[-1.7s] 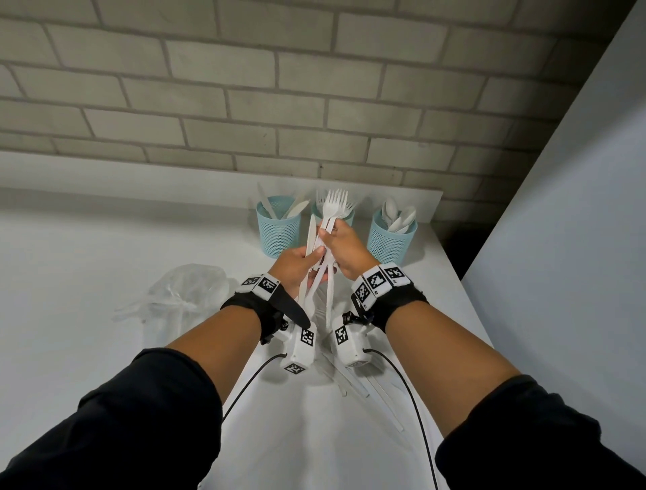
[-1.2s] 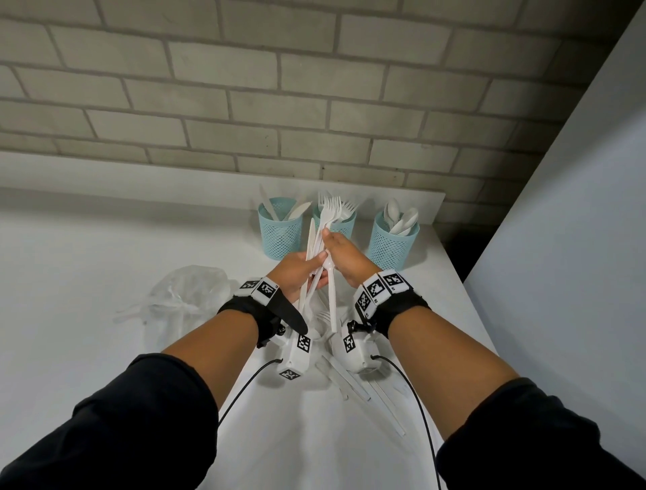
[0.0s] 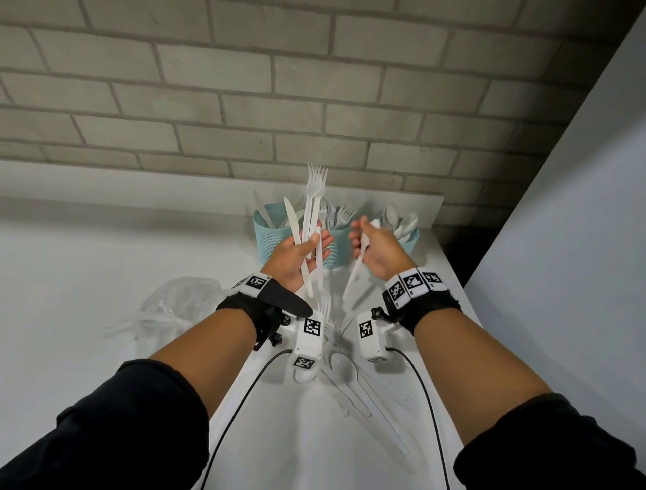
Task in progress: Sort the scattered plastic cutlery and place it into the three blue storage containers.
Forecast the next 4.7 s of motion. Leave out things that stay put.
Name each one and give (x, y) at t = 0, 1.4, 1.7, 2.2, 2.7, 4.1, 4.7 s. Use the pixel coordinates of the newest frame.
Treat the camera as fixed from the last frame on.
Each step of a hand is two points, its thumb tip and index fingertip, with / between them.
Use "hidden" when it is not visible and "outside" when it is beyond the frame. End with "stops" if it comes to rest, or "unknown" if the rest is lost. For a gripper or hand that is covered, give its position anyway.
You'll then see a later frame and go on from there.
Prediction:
bunch of white plastic forks: (312, 210) (293, 203) (277, 208) (312, 237) (323, 244) hidden hidden
white plastic knife: (299, 243) (284, 238) (270, 240) (294, 266) (295, 263) hidden hidden
white plastic fork: (320, 268) (311, 260) (317, 262) (335, 235) hidden hidden hidden
left hand: (318, 237)/(323, 227) (305, 228)/(308, 219) (291, 229)/(291, 219) (312, 264)/(324, 255) (315, 267)/(325, 263) (286, 201)/(262, 184) (317, 399)/(354, 324)
right hand: (362, 218)/(352, 225) (315, 264)/(317, 267) (320, 281)/(317, 287) (345, 223)/(333, 227) (314, 232)/(308, 231) (358, 185)/(357, 170) (356, 393)/(383, 364)

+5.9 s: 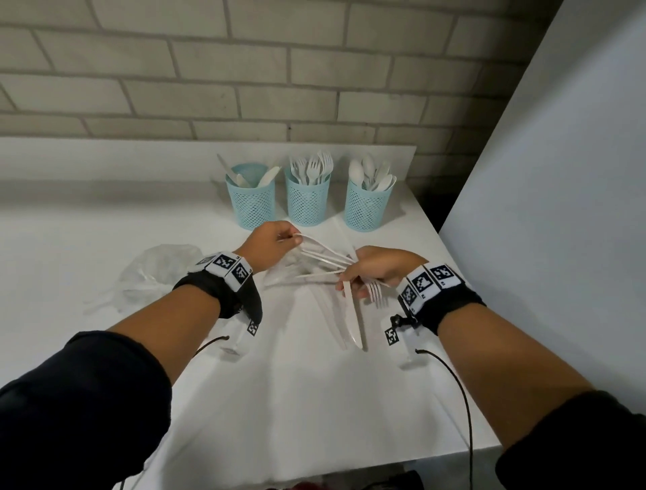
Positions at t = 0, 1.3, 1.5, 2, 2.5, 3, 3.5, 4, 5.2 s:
white plastic fork: (361, 275) (358, 215) (348, 222) (342, 216) (348, 209) (326, 204) (344, 194) (315, 197) (301, 215)
white plastic fork: hidden (305, 217) (301, 225) (286, 221) (283, 241) (290, 238) (273, 234) (272, 232) (282, 235)
white plastic spoon: (318, 249) (300, 212) (297, 219) (287, 217) (283, 237) (292, 235) (274, 233) (274, 231) hidden
white plastic knife: (352, 314) (347, 247) (352, 246) (329, 252) (322, 245) (304, 233) (284, 233) (283, 231) (284, 268)
white plastic knife: hidden hidden hidden hidden (326, 247) (318, 250) (292, 242) (288, 235) hidden
left hand: (300, 237)/(299, 242) (271, 233)/(269, 233) (269, 229)/(266, 229) (290, 202)/(298, 210) (293, 226)/(299, 232) (320, 240)/(321, 228) (299, 235)/(297, 219) (289, 228)/(290, 222) (303, 243)/(306, 227)
right hand: (341, 280)/(340, 287) (348, 186)/(330, 202) (329, 194)/(313, 215) (310, 212)/(302, 214) (330, 203)/(310, 210) (309, 191)/(287, 219) (329, 195)/(313, 207) (331, 205)/(322, 197) (272, 218)/(286, 213)

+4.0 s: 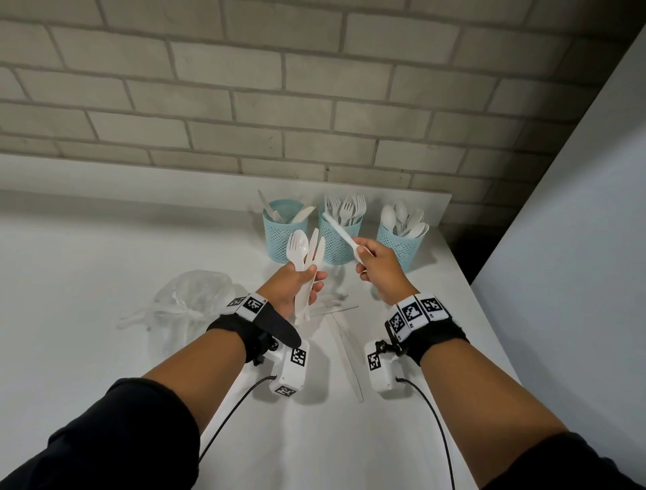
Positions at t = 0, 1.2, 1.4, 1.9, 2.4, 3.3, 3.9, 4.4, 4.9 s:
white plastic fork: (345, 237) (330, 256) (327, 253) (374, 186) (362, 187) hidden hidden hidden hidden
white plastic fork: (300, 269) (309, 273) (309, 270) (342, 190) (353, 198) hidden hidden hidden hidden
white plastic spoon: (302, 268) hidden hidden (312, 256) (308, 245) (287, 252) (285, 253) (249, 251) (261, 250)
white plastic knife: (310, 269) (307, 306) (309, 304) (317, 261) (315, 250) (299, 252) (297, 257) (302, 248) (317, 262)
white plastic knife: (315, 273) hidden hidden (320, 261) (318, 250) (306, 252) (335, 239) (361, 271) (322, 258)
left hand: (316, 267)/(319, 261) (329, 284)/(333, 267) (329, 285)/(332, 266) (327, 252)/(329, 245) (320, 242)/(327, 237) (306, 241)/(312, 239) (302, 242)/(311, 242) (267, 240)/(270, 238) (282, 239)/(285, 241)
right hand: (361, 248)/(352, 238) (302, 256)/(315, 253) (304, 259)/(314, 259) (360, 179)/(359, 169) (348, 185)/(353, 174) (301, 223)/(298, 222) (299, 215)/(300, 217) (330, 248)/(330, 258) (295, 233)/(289, 245)

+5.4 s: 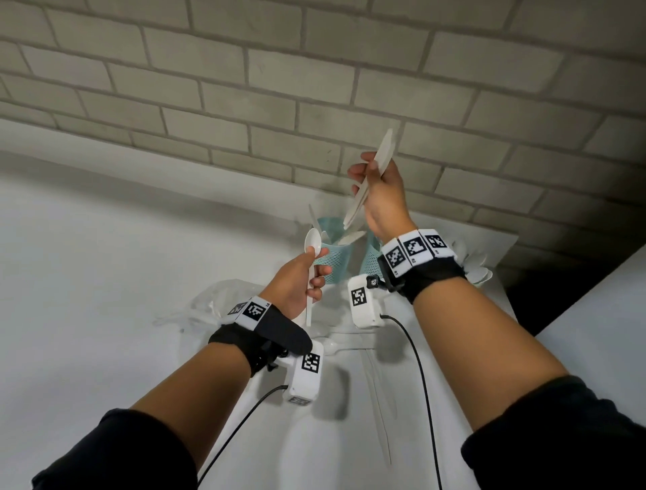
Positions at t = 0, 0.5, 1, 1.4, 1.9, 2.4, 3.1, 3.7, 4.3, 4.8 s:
white plastic spoon: (311, 273) (310, 274) (365, 281) (486, 245) (471, 264) (467, 278) (467, 278) hidden hidden hidden
white plastic knife: (367, 182) (316, 222) (316, 222) (316, 222) hidden hidden hidden hidden hidden hidden
white plastic knife: (371, 180) (322, 221) (322, 221) (322, 221) hidden hidden hidden hidden hidden hidden
pair of white plastic spoons: (343, 341) (343, 341) (343, 341) (343, 341) (343, 341) (343, 344) (341, 303) (340, 333) (348, 306) (334, 295)
white plastic knife: (380, 416) (380, 416) (380, 416) (380, 416) (380, 416) (380, 416) (397, 363) (405, 341) (380, 340) (385, 332)
white plastic knife: (383, 382) (383, 382) (383, 382) (383, 382) (383, 382) hidden hidden (407, 345) (366, 314) (357, 290)
left hand: (312, 248)/(328, 253) (300, 239)/(328, 255) (375, 256)/(390, 271) (391, 300)/(398, 305) (341, 357)/(330, 310) (331, 348)/(324, 316) (335, 297)/(334, 287) (347, 305)/(349, 316) (364, 298)/(371, 296) (346, 281)/(343, 275)
right hand: (371, 165)/(362, 159) (350, 202)/(339, 188) (367, 242)/(371, 249) (533, 206)/(526, 209) (472, 251)/(476, 245) (359, 383)/(382, 368) (404, 368)/(409, 370) (403, 335)/(406, 348) (363, 321)/(363, 321) (370, 300)/(363, 311)

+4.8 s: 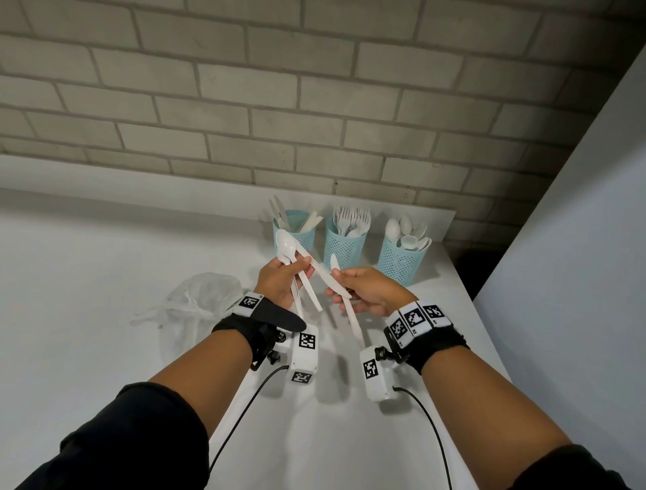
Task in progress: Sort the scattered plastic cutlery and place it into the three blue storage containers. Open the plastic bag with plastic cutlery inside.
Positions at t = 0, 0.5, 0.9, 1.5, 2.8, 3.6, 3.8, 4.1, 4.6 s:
translucent plastic bag of cutlery: (198, 308) (198, 308) (198, 308) (198, 308) (198, 308) (198, 308) (198, 308) (218, 306) (220, 320)
pair of white plastic spoons: (298, 271) (277, 264) (290, 265) (282, 255) (382, 251) (399, 234) hidden hidden hidden
white plastic knife: (346, 298) (359, 269) (325, 238) (286, 208) hidden hidden hidden hidden hidden
white plastic knife: (319, 267) (313, 255) (315, 219) (281, 205) hidden hidden hidden hidden hidden
left hand: (308, 260)/(305, 255) (287, 250)/(285, 247) (300, 249)/(299, 248) (281, 241)/(294, 236) (387, 253)/(395, 260) (279, 264)/(278, 267) (254, 275)/(243, 268) (234, 307)/(186, 283) (212, 302)/(203, 299)
right hand: (331, 273)/(326, 283) (339, 248)/(335, 252) (324, 211)/(317, 205) (308, 197)/(307, 178) (386, 226)/(387, 219) (415, 223)/(408, 219) (402, 222)/(407, 223) (396, 213)/(409, 199) (331, 220)/(337, 196)

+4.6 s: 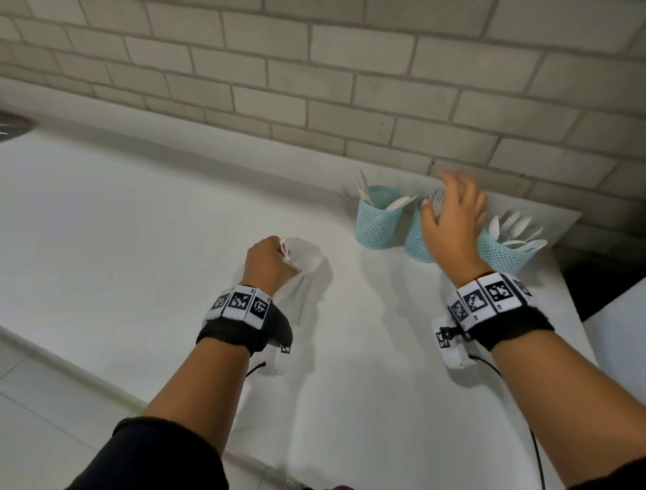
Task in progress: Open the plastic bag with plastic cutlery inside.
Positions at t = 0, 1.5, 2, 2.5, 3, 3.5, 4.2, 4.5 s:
translucent plastic bag of cutlery: (298, 281) (419, 309) (414, 314) (426, 306) (428, 309) (429, 309) (440, 289) (440, 297)
left hand: (294, 263)/(287, 258) (421, 290)/(411, 269) (416, 275)/(406, 273) (411, 261)/(408, 268) (433, 256)/(430, 248) (427, 263)/(422, 272) (419, 206)/(426, 219) (410, 195)/(417, 207)
right hand: (428, 200)/(440, 174) (477, 248)/(451, 247) (424, 288)/(425, 282) (449, 273)/(451, 279) (443, 259)/(436, 255) (457, 262)/(457, 269) (499, 245)/(493, 241) (510, 239)/(496, 243)

